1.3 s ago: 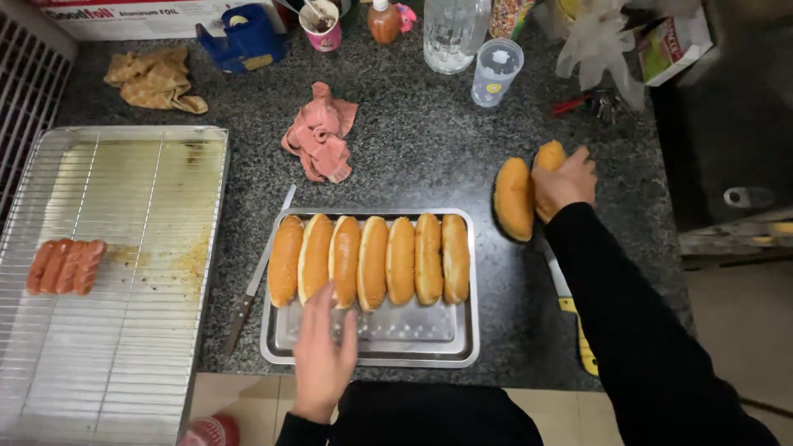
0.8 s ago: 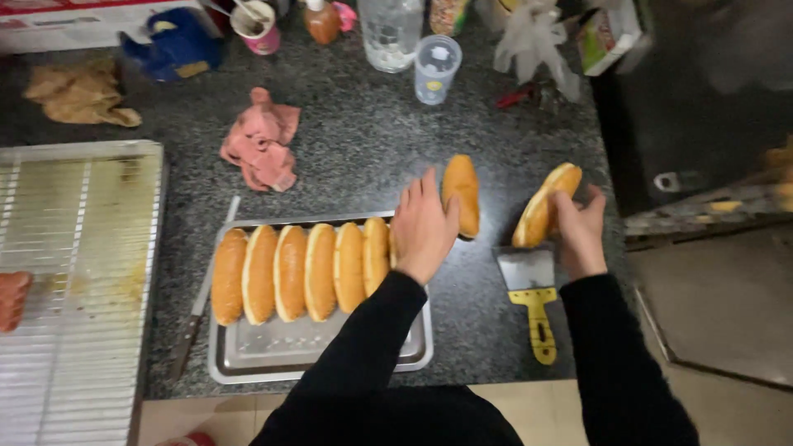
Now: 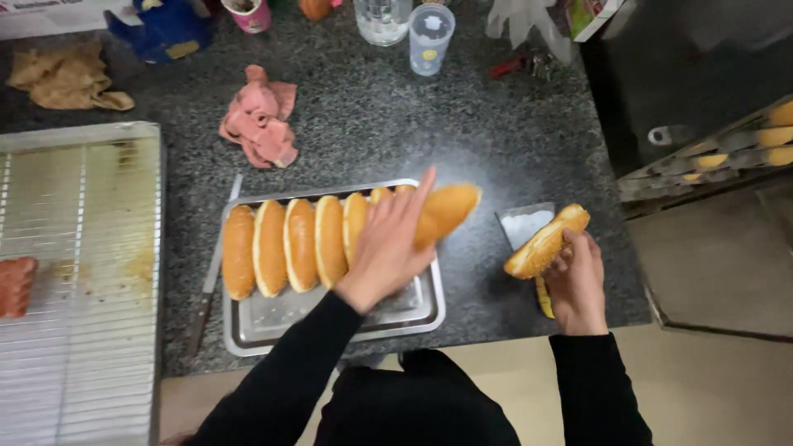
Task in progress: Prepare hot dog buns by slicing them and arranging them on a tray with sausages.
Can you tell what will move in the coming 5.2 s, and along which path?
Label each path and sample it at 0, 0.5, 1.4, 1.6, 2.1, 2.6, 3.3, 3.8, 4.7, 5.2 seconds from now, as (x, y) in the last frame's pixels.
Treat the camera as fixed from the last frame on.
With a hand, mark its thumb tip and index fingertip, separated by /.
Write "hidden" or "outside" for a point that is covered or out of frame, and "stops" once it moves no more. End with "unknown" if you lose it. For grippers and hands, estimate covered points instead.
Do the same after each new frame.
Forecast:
golden hot dog bun: (546, 242) (472, 306) (286, 323) (277, 322) stops
golden hot dog bun: (444, 213) (395, 305) (383, 307) stops
pink cloth: (259, 118) (259, 118) (259, 118) (259, 118) (259, 118) (263, 104) (310, 262) (117, 353) outside outside
left hand: (429, 250)/(432, 171) (376, 330)/(403, 291) (246, 347)/(229, 299) (245, 344)/(234, 300) (248, 188)/(225, 155) (256, 131)/(254, 94) (300, 320)/(289, 299) (72, 431)/outside outside outside
right hand: (564, 229)/(578, 232) (482, 298)/(505, 297) (300, 322)/(344, 312) (298, 332)/(334, 323) (373, 274)/(376, 276) (428, 263)/(418, 265) (336, 217)/(305, 206) (80, 292)/(61, 297) outside outside

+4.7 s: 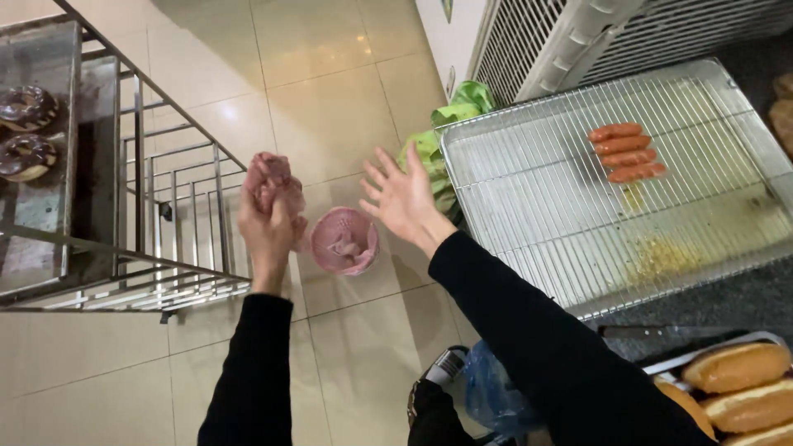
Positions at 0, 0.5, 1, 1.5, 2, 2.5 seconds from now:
pink cloth: (274, 188) (343, 190) (483, 241) outside outside outside
left hand: (280, 197)/(257, 162) (357, 185)/(338, 150) (499, 262)/(464, 219) outside outside (644, 414)/(596, 370)
right hand: (416, 136)/(377, 147) (360, 206)/(351, 203) (492, 220)/(469, 219) outside outside outside

